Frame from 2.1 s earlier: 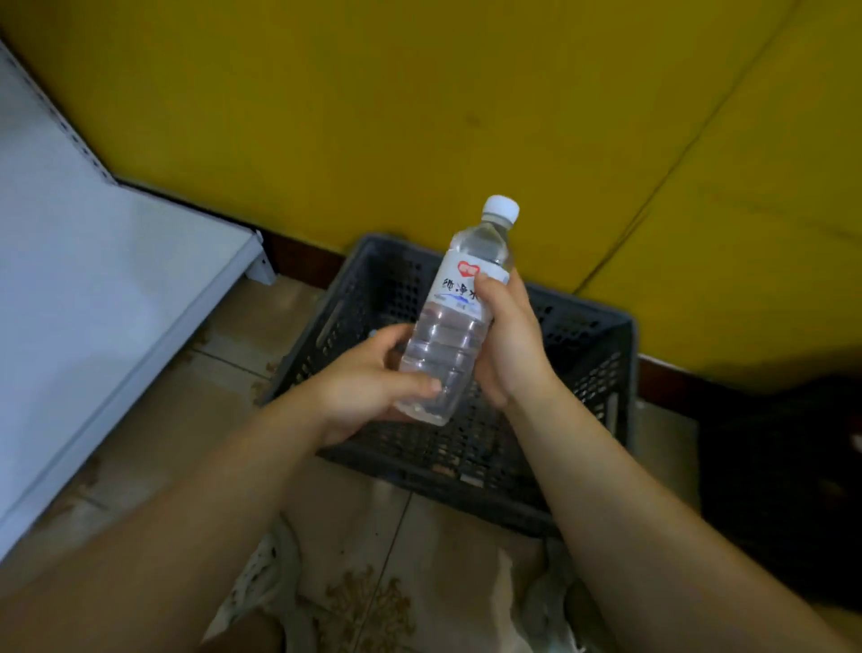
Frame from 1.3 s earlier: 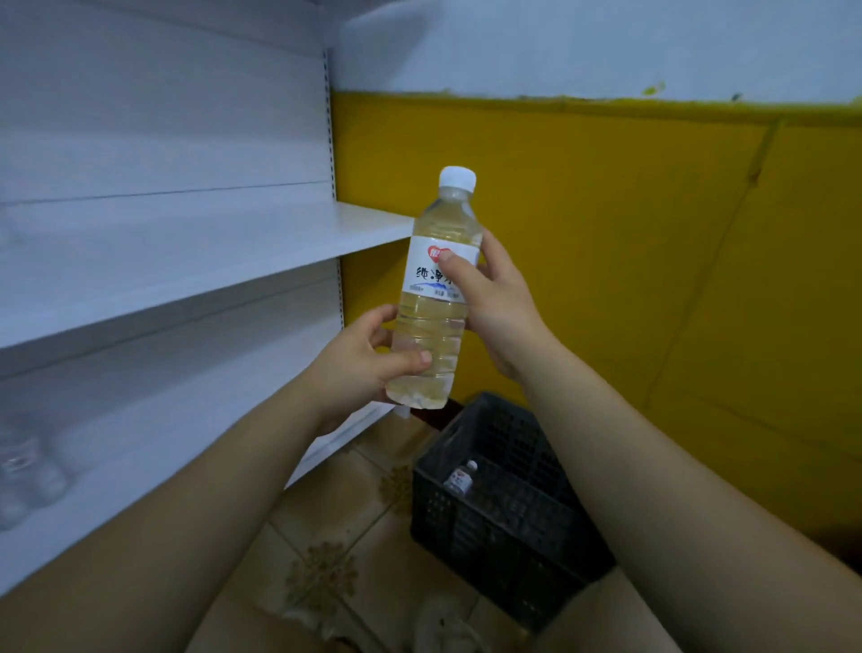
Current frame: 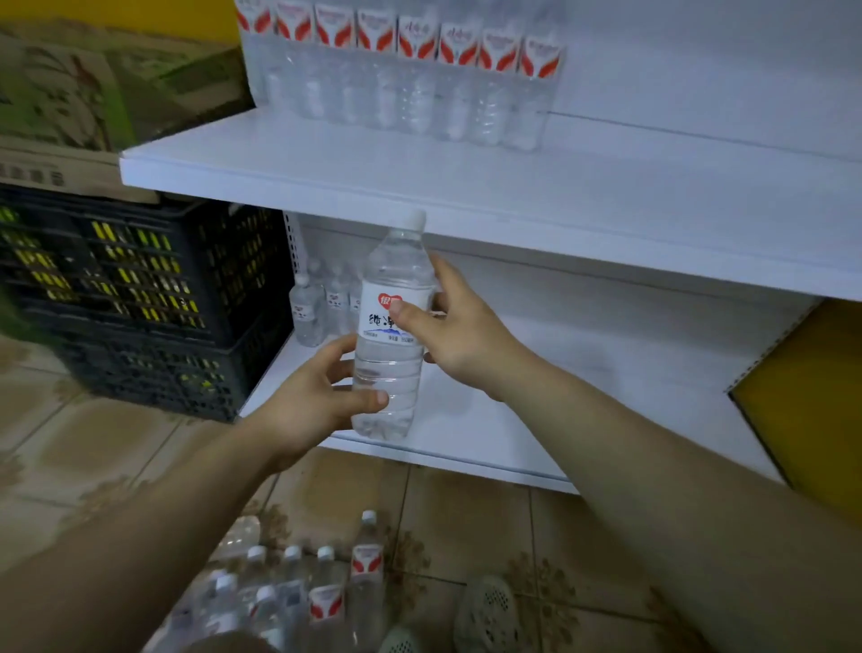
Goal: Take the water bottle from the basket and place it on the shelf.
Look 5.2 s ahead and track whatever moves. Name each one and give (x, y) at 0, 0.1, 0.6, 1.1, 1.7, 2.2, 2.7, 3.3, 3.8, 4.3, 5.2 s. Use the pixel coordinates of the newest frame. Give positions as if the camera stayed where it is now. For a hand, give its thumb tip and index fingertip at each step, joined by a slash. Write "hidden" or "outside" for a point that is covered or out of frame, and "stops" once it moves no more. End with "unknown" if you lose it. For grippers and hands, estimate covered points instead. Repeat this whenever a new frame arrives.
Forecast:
water bottle with white heart-logo label: (395, 330) (386, 334) (386, 373) (363, 356) (335, 315) stops
left hand: (388, 401)/(386, 338) (385, 405)/(379, 348) (364, 399)/(355, 375) (324, 399)/(314, 379) (321, 397)/(313, 376) (321, 398)/(313, 377) (339, 408)/(325, 391) (521, 475)/(518, 399) outside outside outside
right hand: (380, 297)/(399, 256) (377, 310)/(397, 270) (374, 373)/(393, 339) (355, 360)/(370, 330) (330, 319)/(345, 292) (324, 316)/(345, 287) (397, 348)/(412, 323) (587, 398)/(634, 367) outside unknown

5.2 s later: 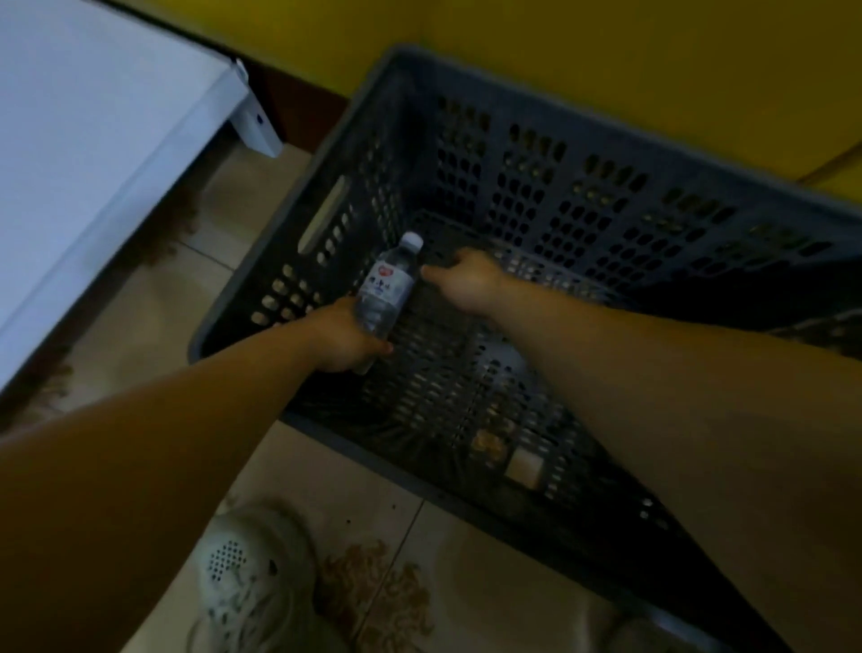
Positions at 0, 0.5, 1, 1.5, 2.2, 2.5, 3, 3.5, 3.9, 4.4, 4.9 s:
water bottle with white heart-logo label: (382, 296) (377, 303) (479, 252) hidden hidden hidden hidden hidden hidden outside outside
left hand: (393, 343)/(374, 301) (383, 332)/(371, 314) (464, 336)/(468, 262) unknown
right hand: (420, 265)/(442, 268) (374, 269)/(400, 287) (491, 196)/(525, 175) unknown

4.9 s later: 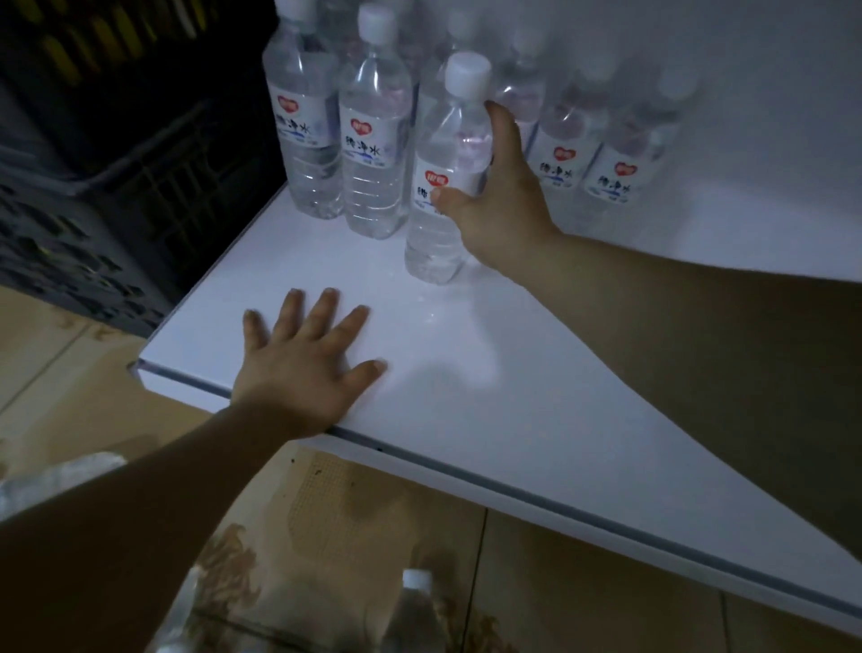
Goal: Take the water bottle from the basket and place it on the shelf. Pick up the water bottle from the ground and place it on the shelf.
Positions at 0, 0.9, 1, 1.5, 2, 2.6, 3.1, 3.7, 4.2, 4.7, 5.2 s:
left hand: (379, 355)/(362, 293) (383, 361)/(362, 298) (382, 363)/(361, 300) outside/(843, 453) unknown
right hand: (430, 193)/(473, 108) (460, 207)/(514, 133) (502, 244)/(554, 174) outside unknown

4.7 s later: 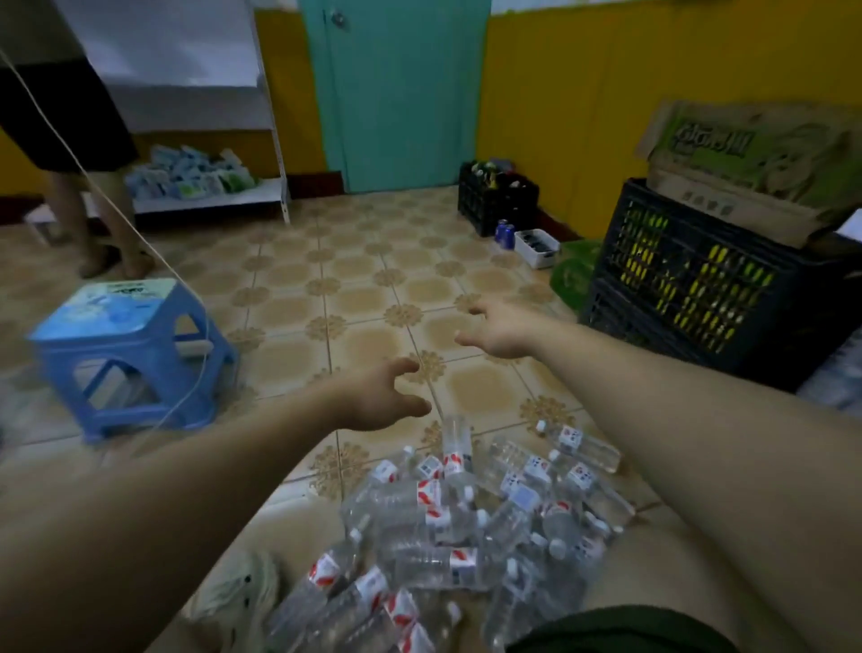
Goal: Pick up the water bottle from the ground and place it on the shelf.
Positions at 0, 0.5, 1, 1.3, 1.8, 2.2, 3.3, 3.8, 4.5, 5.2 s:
water bottle with red Chinese-lettered label: (423, 524) (423, 524) (423, 524) (429, 519) (455, 471) (677, 445) hidden hidden outside outside
left hand: (433, 402)/(416, 358) (428, 482)/(418, 447) (424, 543)/(420, 498) (417, 557)/(411, 508) (456, 513)/(434, 463) (615, 503)/(614, 427) outside outside outside outside
right hand: (451, 331)/(469, 301) (453, 426)/(471, 406) (465, 500)/(478, 492) (459, 513)/(463, 515) (468, 431)/(490, 425) (653, 326)/(665, 301) outside unknown

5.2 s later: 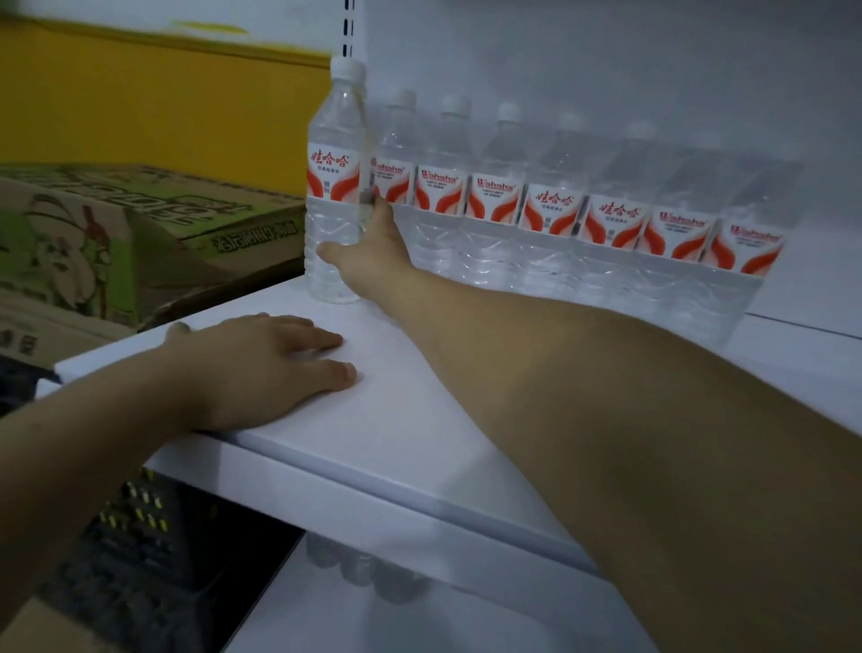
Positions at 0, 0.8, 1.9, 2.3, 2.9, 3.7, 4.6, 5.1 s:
left hand: (371, 369)/(357, 336) (367, 358)/(355, 330) (345, 350)/(328, 331) outside/(134, 621) unknown
right hand: (319, 245)/(366, 197) (306, 232)/(363, 185) (343, 256)/(389, 231) (288, 426)/(391, 322) unknown

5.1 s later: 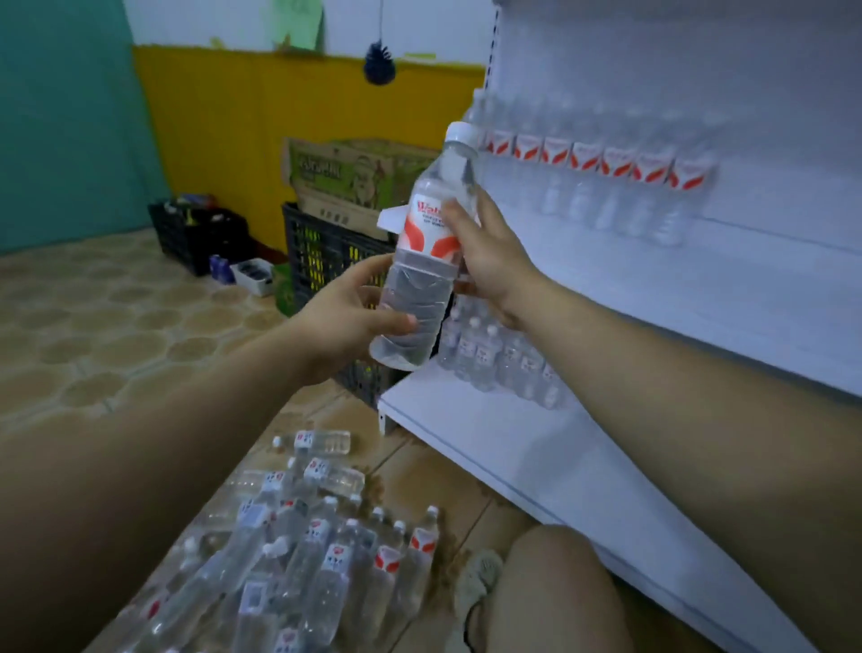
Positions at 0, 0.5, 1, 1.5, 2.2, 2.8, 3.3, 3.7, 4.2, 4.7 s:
water bottle with red Wahaha label: (428, 249) (621, 183) (576, 171) (514, 155) (497, 149) (493, 151) (493, 151) hidden hidden hidden
left hand: (411, 328)/(407, 265) (555, 260)/(549, 227) (516, 227)/(489, 229) (504, 224)/(487, 218) (499, 226)/(489, 216) (475, 232)/(466, 215) (309, 424)/(294, 381) (166, 631)/(145, 579) (247, 587)/(232, 565) (251, 576)/(241, 554)
right hand: (443, 197)/(453, 183) (601, 207)/(651, 154) (563, 186)/(600, 153) (506, 182)/(538, 148) (491, 175)/(515, 146) (496, 199)/(519, 187) (326, 330)/(357, 306) (208, 502)/(240, 460) (270, 544)/(290, 511) (274, 548)/(279, 530)

